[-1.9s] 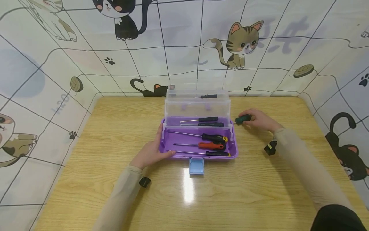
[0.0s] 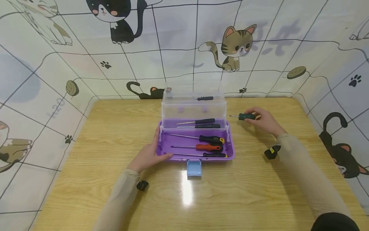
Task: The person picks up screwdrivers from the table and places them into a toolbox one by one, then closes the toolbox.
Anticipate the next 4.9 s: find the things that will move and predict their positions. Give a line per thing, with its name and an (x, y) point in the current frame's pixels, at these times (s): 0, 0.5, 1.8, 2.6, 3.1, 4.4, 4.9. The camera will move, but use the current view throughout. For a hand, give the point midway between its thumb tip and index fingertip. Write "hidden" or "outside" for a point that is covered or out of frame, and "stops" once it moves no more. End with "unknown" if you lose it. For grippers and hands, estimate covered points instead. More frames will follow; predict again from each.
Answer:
stubby green-handled screwdriver: (244, 117) (245, 116) (247, 101) (239, 94) (232, 92) (210, 88) (205, 86)
right hand: (248, 117) (249, 116) (251, 102) (243, 94) (236, 92) (213, 88) (208, 86)

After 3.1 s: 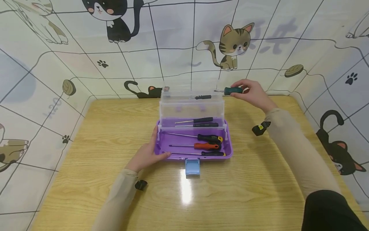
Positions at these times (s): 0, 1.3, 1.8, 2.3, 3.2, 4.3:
stubby green-handled screwdriver: (230, 91) (208, 86) (203, 85) (201, 87) stops
left hand: (166, 140) (165, 139) (166, 140) (165, 140) (166, 139) (154, 105)
right hand: (234, 90) (211, 87) (206, 85) (204, 87) (218, 85) (229, 96)

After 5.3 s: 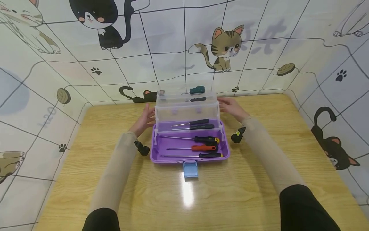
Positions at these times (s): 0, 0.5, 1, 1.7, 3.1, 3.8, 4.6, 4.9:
left hand: (154, 106) (154, 115) (158, 144) (161, 147) stops
right hand: (219, 101) (217, 102) (219, 98) (216, 94) (218, 79) (217, 81) (220, 83) (221, 84)

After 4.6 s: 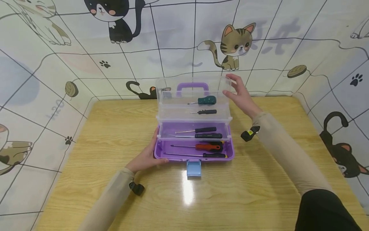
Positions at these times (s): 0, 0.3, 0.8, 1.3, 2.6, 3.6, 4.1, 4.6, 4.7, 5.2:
left hand: (165, 143) (165, 144) (165, 144) (165, 144) (164, 143) (154, 133) (159, 123) (161, 126) (162, 127) (167, 131)
right hand: (228, 82) (229, 83) (235, 83) (235, 80) (236, 100) (237, 117) (233, 125) (233, 129) (234, 131) (237, 139)

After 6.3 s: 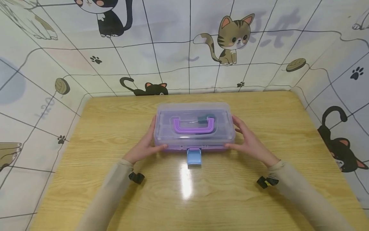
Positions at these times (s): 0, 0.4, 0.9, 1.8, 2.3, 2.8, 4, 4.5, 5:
left hand: (164, 130) (168, 129) (170, 127) (170, 126) (169, 118) stops
right hand: (230, 130) (231, 129) (232, 129) (226, 154) (209, 157) (206, 158) (205, 149) stops

